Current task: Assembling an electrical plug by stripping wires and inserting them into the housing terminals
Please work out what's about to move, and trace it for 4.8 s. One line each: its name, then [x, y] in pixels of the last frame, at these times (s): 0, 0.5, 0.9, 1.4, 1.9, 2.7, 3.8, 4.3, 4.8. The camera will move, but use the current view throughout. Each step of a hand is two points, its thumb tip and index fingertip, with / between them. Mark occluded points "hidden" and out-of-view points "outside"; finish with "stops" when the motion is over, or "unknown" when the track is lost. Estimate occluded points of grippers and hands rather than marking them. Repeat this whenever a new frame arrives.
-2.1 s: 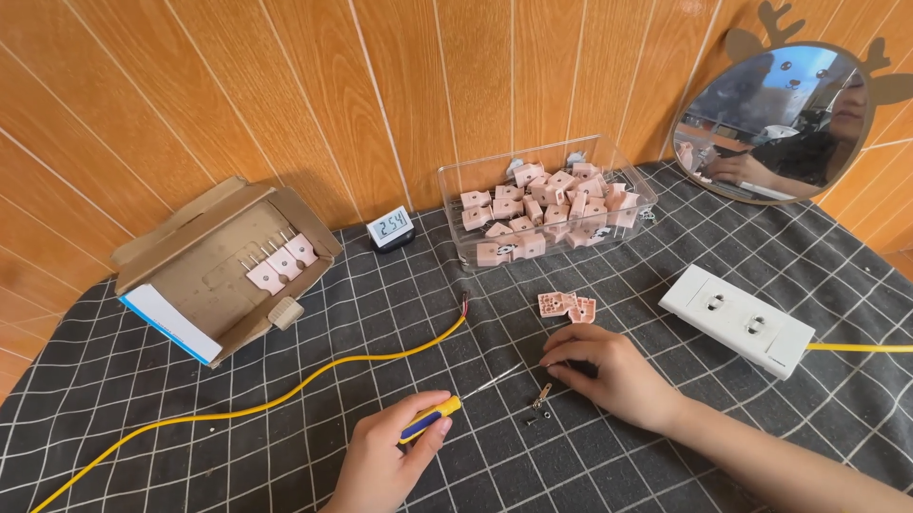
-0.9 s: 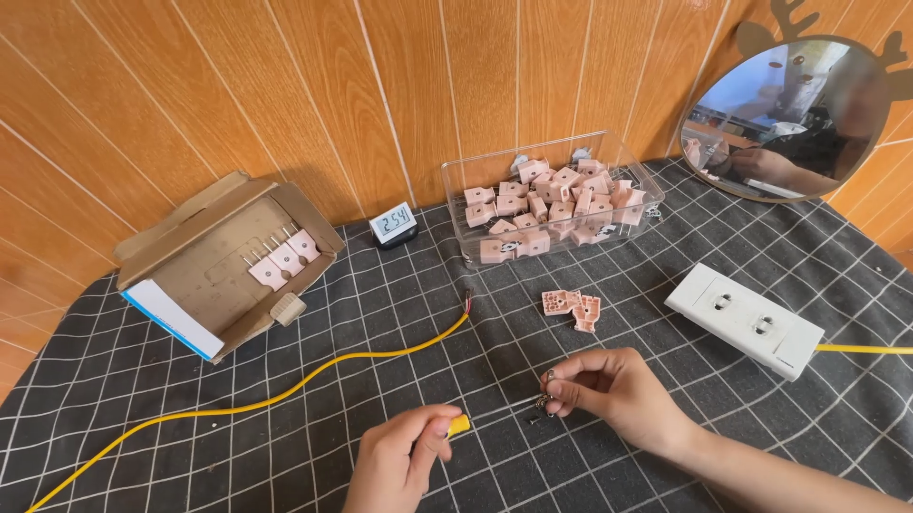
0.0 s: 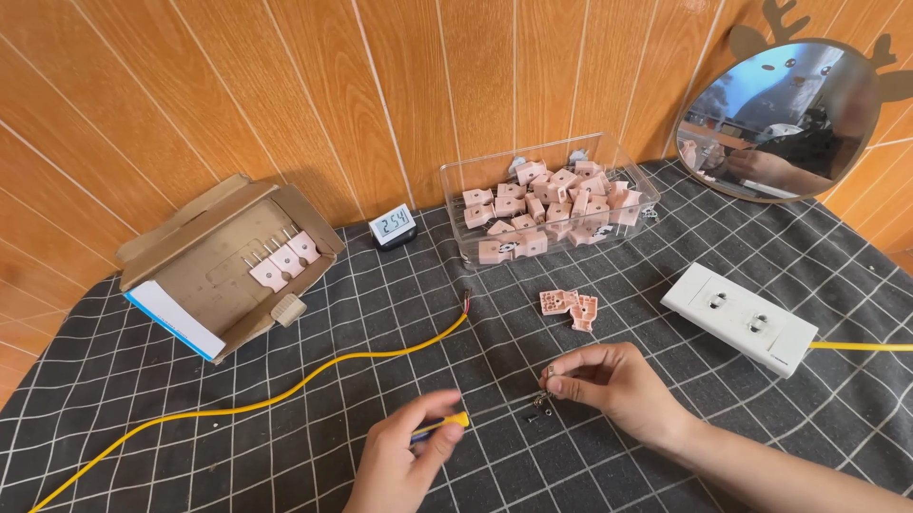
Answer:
metal plug prong: [546, 380] [548, 380] [558, 357] stops
metal plug prong: [539, 402] [539, 402] [539, 402] [539, 402] [548, 405] [553, 376] [547, 390] stops
left hand: [456, 425]/[458, 397] [452, 421]/[460, 397] [429, 402]/[445, 402] [430, 405]/[444, 402] [429, 406]/[446, 406] [453, 429]/[461, 407] [452, 430]/[470, 405] [443, 430]/[464, 415] [448, 431]/[465, 424]
right hand: [550, 389]/[544, 377] [553, 387]/[546, 376] [563, 366]/[555, 355] [547, 390]/[546, 384] [555, 415]/[546, 412] [555, 383]/[536, 374] [548, 398]/[540, 392] [556, 385]/[545, 377] [554, 390]/[549, 383]

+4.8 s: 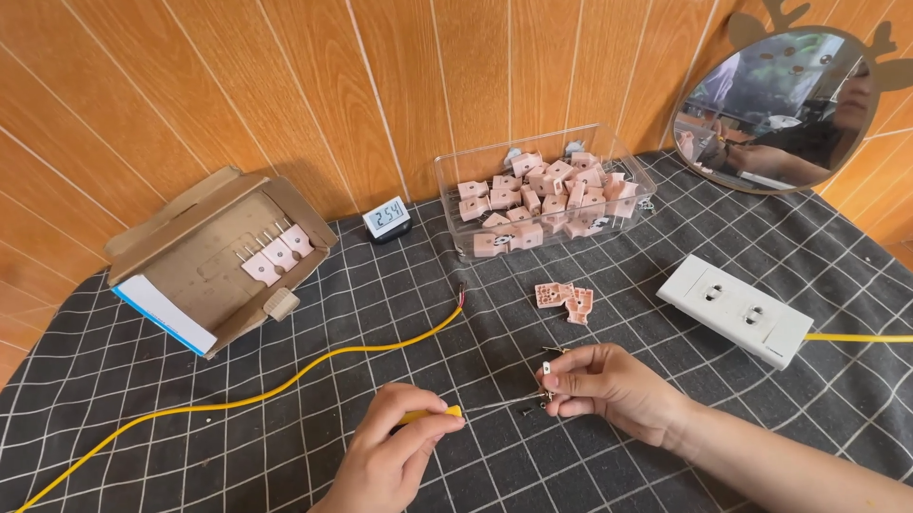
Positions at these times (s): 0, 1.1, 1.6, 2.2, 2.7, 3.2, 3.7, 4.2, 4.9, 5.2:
yellow and blue screwdriver: [451, 412] [448, 408] [451, 414] [434, 404] stops
yellow cable with stripped end: [282, 386] [282, 386] [282, 386] [282, 386] [301, 475] [287, 496] [295, 484] [298, 480] [298, 474] [299, 483]
metal plug prong: [546, 379] [547, 378] [545, 381] [545, 375] [540, 380] [525, 450] [537, 386] [531, 412] [534, 444] [535, 431]
left hand: [443, 427]/[460, 420] [443, 413]/[451, 376] [448, 415]/[455, 397] [426, 396]/[416, 360] [463, 419]/[459, 414] [486, 450]/[500, 392] [505, 481]/[527, 430] [482, 469]/[523, 433] outside/[527, 452] outside/[535, 459]
right hand: [550, 384]/[545, 377] [544, 385]/[539, 382] [543, 387]/[537, 382] [543, 380]/[536, 374] [541, 390]/[525, 366] [527, 474]/[493, 407] [542, 388]/[535, 385] [532, 412]/[525, 417] [540, 451]/[532, 448] [537, 433]/[531, 428]

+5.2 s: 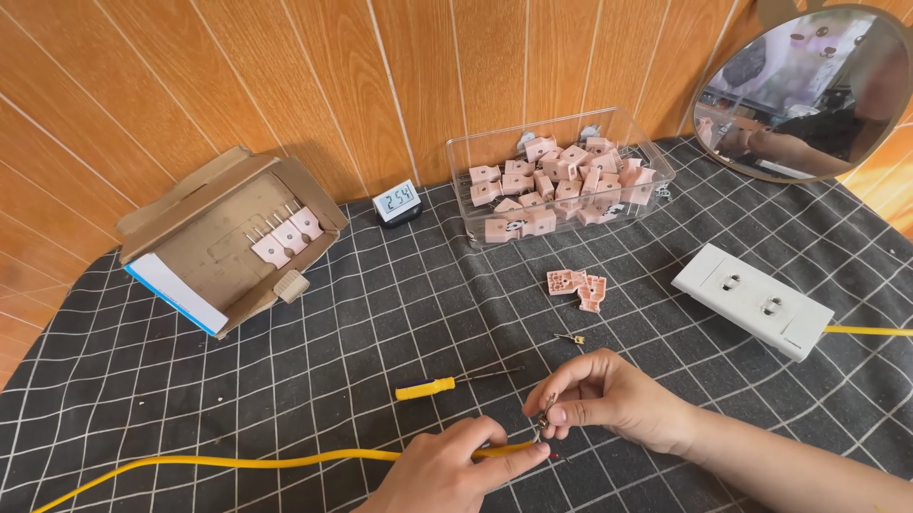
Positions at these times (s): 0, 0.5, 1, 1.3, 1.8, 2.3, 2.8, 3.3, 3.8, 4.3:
yellow and blue screwdriver: [442, 385] [442, 384] [441, 389] [444, 410] [452, 406] [460, 410] [461, 415] [410, 373] [401, 374] [401, 374]
yellow cable with stripped end: [314, 459] [293, 471] [297, 468] [298, 468] [301, 469] [303, 471] [300, 471] [301, 474] [301, 475] [309, 470]
metal plug prong: [545, 416] [544, 397] [547, 372] [546, 377] [545, 378] [548, 377] [547, 377] [546, 375] [522, 361] [529, 369]
left hand: outside/[544, 444] [420, 406]/[446, 372] [439, 401]/[452, 376] [439, 403]/[454, 404] [445, 417]/[461, 399] [466, 439]/[473, 408] [467, 437]/[463, 439] [452, 402]/[453, 376] [487, 442]/[512, 404] [491, 444]/[515, 411]
right hand: [548, 418]/[541, 414] [544, 402]/[538, 397] [553, 373]/[548, 364] [550, 379]/[544, 372] [552, 382]/[547, 373] [553, 380]/[551, 375] [551, 380]/[548, 374] [547, 377]/[546, 374] [546, 383]/[531, 372] [540, 399]/[532, 396]

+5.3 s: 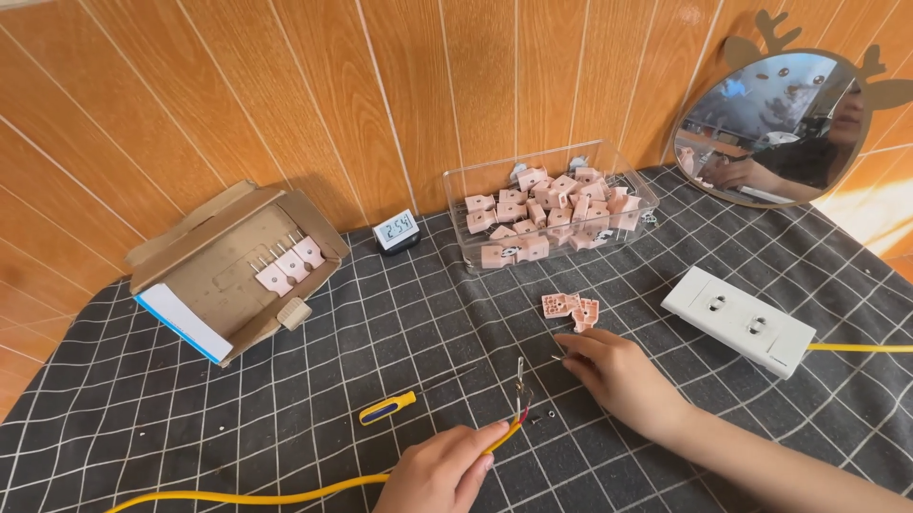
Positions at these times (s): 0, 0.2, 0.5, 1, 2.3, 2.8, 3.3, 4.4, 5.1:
yellow and blue screwdriver: [405, 399] [405, 399] [405, 399] [405, 399] [405, 399] [405, 399] [436, 417] [451, 442] [447, 438]
yellow cable with stripped end: [314, 494] [309, 499] [305, 503] [305, 503] [309, 488] [300, 488] [286, 492] [298, 492] [298, 493]
metal plug prong: [561, 358] [543, 373] [549, 383] [547, 392] [544, 403] [543, 407] [539, 409] stops
metal plug prong: [519, 376] [525, 377] [530, 379] [532, 381] [528, 383] [529, 391] [529, 393] stops
left hand: [487, 456]/[505, 423] [491, 461]/[508, 427] [493, 461]/[512, 432] [496, 463]/[517, 440] [475, 451]/[507, 428] [435, 414]/[437, 369] [435, 430]/[446, 409] [458, 466]/[465, 471] [444, 446]/[453, 419]
right hand: [566, 364]/[554, 339] [554, 380]/[535, 369] [552, 378]/[547, 382] [552, 392]/[545, 385] [545, 405]/[533, 402] [542, 407]/[534, 407] [539, 413]/[530, 410] stops

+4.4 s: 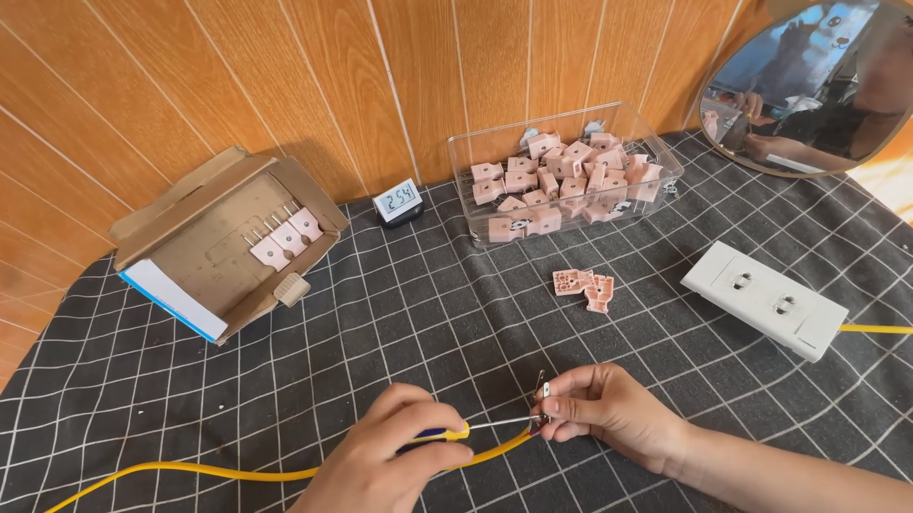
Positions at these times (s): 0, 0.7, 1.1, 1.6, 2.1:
yellow and blue screwdriver: [455, 430] [450, 423] [411, 374] [390, 374] [390, 374]
yellow cable with stripped end: [297, 475] [297, 475] [270, 483] [307, 483] [303, 481]
metal plug prong: [545, 402] [544, 398] [548, 386] [546, 381] [533, 376]
metal plug prong: [538, 385] [538, 381] [535, 371] [526, 357] [522, 355]
left hand: [462, 456]/[470, 461] [447, 432]/[457, 404] [412, 389]/[418, 358] [487, 446]/[489, 434] [484, 437]/[488, 433]
right hand: [546, 407]/[538, 399] [546, 402]/[540, 396] [547, 387]/[538, 385] [557, 380]/[535, 370] [577, 327]/[562, 309]

